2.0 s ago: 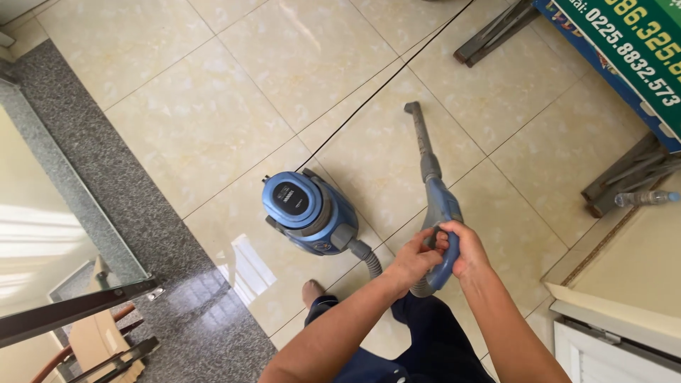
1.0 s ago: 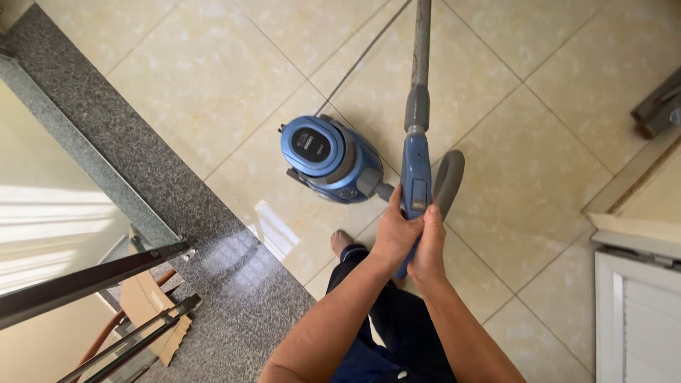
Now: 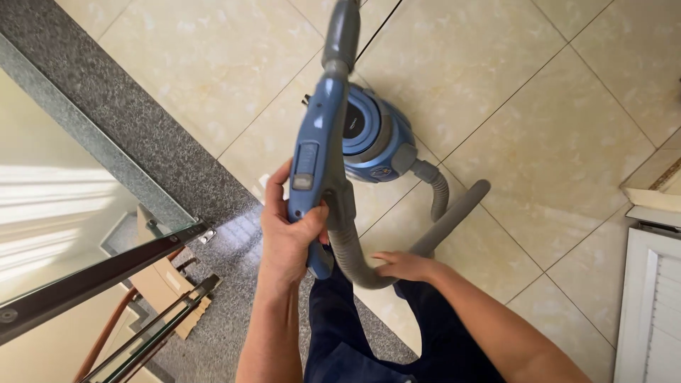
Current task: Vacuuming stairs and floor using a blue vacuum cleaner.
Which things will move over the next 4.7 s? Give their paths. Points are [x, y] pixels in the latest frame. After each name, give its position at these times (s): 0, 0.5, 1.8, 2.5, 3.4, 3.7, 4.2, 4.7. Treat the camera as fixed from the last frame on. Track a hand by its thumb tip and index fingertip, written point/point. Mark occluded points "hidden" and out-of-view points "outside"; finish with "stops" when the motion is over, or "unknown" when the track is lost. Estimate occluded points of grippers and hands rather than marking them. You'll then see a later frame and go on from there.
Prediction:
blue vacuum canister: [372, 135] [372, 135] [371, 118] [432, 117] [444, 126] [441, 120] [435, 113] [458, 103]
blue-handled vacuum wand with grey hose: [325, 112] [179, 74] [292, 27] [327, 21] outside outside outside outside
left hand: [323, 206]/[300, 161] [192, 167]/[165, 121] [293, 93]/[270, 65] [322, 83]/[302, 58] [305, 29]/[297, 0] [312, 28]/[308, 1] [307, 8]/outside outside
right hand: [377, 272]/[371, 255] [235, 216]/[235, 212] [403, 109]/[416, 109] [487, 121]/[492, 125] [492, 142]/[490, 145] [491, 137]/[480, 134] [463, 108]/[445, 108] [496, 105]/[482, 101]

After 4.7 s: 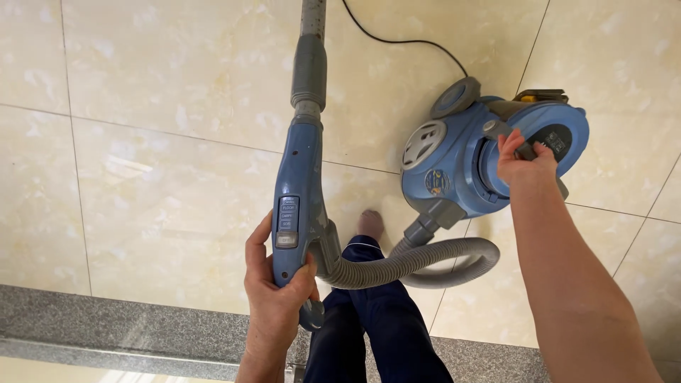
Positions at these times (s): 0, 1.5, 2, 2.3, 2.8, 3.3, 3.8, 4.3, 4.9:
blue vacuum canister: [484, 154] [515, 140] stops
blue-handled vacuum wand with grey hose: [302, 157] [158, 13] outside outside outside outside outside outside outside
left hand: [309, 265]/[274, 214] [160, 118]/[140, 67] [164, 59]/[154, 8] [208, 26]/outside outside outside [140, 61]/[182, 74] outside outside
right hand: [537, 143]/[513, 137] [181, 89]/[196, 86] [180, 48]/[187, 59] outside/[209, 5] outside outside [125, 57]/[175, 26] outside outside

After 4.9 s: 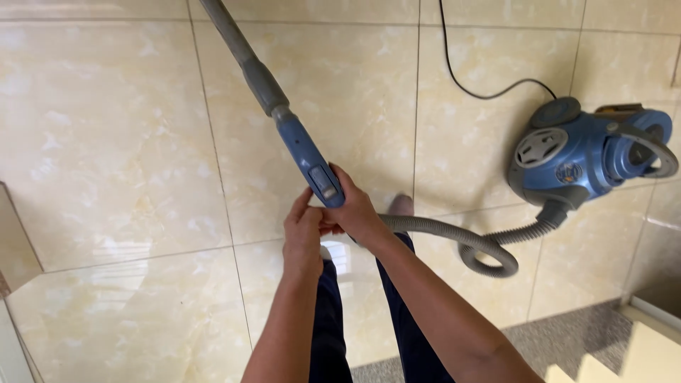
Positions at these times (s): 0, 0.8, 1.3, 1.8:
blue-handled vacuum wand with grey hose: [298, 141] [294, 118] [298, 92] [331, 131]
left hand: [317, 212]/[316, 188] [312, 166]/[301, 152] [314, 111]/[297, 97] [288, 119]/[291, 116]
right hand: [317, 210]/[330, 164] [316, 183]/[319, 138] [317, 136]/[311, 100] unknown

